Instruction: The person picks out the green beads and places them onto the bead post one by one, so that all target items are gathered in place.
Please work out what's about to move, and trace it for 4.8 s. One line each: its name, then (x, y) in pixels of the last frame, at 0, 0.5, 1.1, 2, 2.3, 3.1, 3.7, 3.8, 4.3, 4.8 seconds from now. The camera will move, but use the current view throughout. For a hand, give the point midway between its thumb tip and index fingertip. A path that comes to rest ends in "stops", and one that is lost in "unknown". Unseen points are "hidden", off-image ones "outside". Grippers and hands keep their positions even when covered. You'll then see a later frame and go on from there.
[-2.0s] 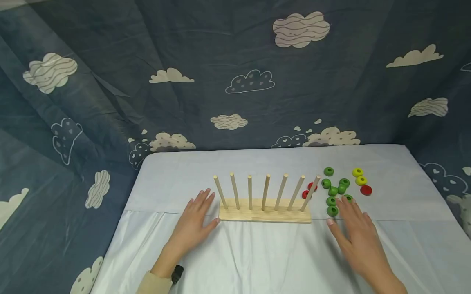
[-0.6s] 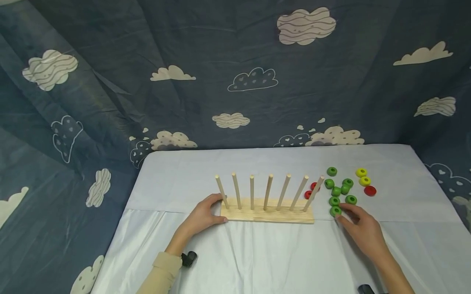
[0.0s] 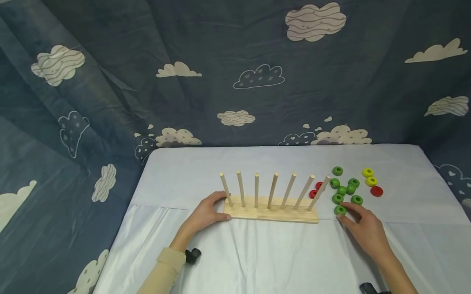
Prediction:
green wooden bead: (340, 211) (340, 207) (338, 197) (346, 175) (345, 168) (318, 157) (287, 154) (282, 154) (263, 157) (242, 160)
right hand: (344, 210) (345, 205) (343, 195) (350, 175) (349, 168) (324, 160) (293, 159) (289, 159) (269, 161) (249, 164)

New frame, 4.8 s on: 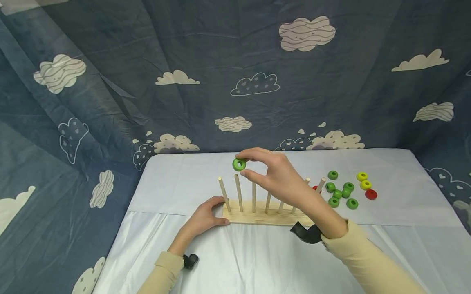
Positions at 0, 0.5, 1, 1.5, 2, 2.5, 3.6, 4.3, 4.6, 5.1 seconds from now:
green wooden bead: (239, 164) (222, 170) (218, 176) (219, 180) (229, 209) stops
right hand: (246, 167) (229, 172) (226, 179) (227, 182) (228, 177) (233, 178) (264, 221) (304, 226) (323, 224) (345, 216)

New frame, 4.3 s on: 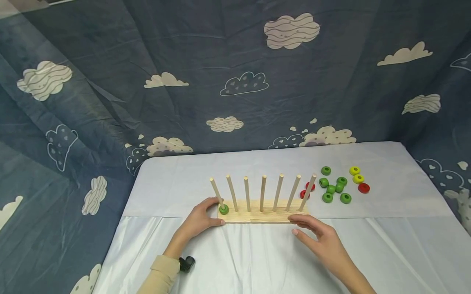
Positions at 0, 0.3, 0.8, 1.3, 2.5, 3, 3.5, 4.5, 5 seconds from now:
green wooden bead: (345, 198) (345, 198) (345, 198) (345, 198) (346, 201) (346, 202) (339, 190) (327, 173) (326, 161)
right hand: (297, 222) (316, 220) (338, 211) (348, 198) (349, 200) (349, 203) (344, 190) (332, 174) (334, 163)

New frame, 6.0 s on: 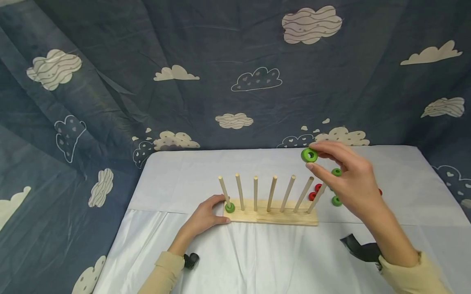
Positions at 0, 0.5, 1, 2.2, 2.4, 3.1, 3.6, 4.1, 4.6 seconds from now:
green wooden bead: (309, 155) (292, 155) (272, 157) (234, 164) (229, 167) (220, 172) (220, 178) (220, 179) (230, 205)
right hand: (316, 160) (298, 159) (279, 161) (242, 166) (237, 169) (228, 176) (227, 181) (228, 182) (232, 176)

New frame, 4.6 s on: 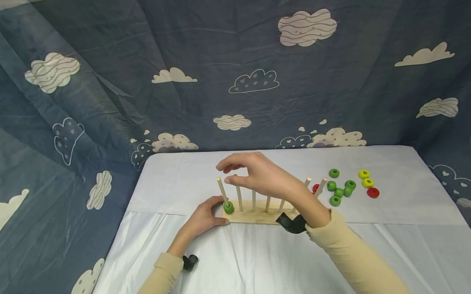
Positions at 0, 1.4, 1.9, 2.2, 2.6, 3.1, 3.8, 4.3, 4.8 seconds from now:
right hand: (230, 177) (262, 226) (285, 230) (301, 231) (321, 223) (337, 206) (338, 198) stops

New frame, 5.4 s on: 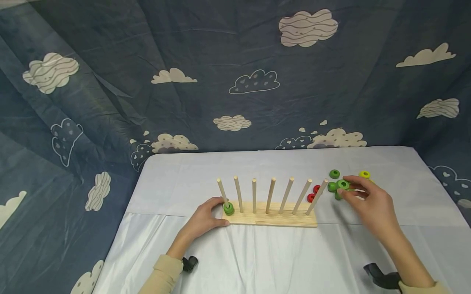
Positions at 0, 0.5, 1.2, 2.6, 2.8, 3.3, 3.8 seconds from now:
green wooden bead: (342, 185) (344, 173) (334, 162) (285, 157) (276, 157) (260, 159) (241, 165)
right hand: (346, 184) (347, 173) (338, 163) (291, 161) (283, 162) (266, 164) (248, 168)

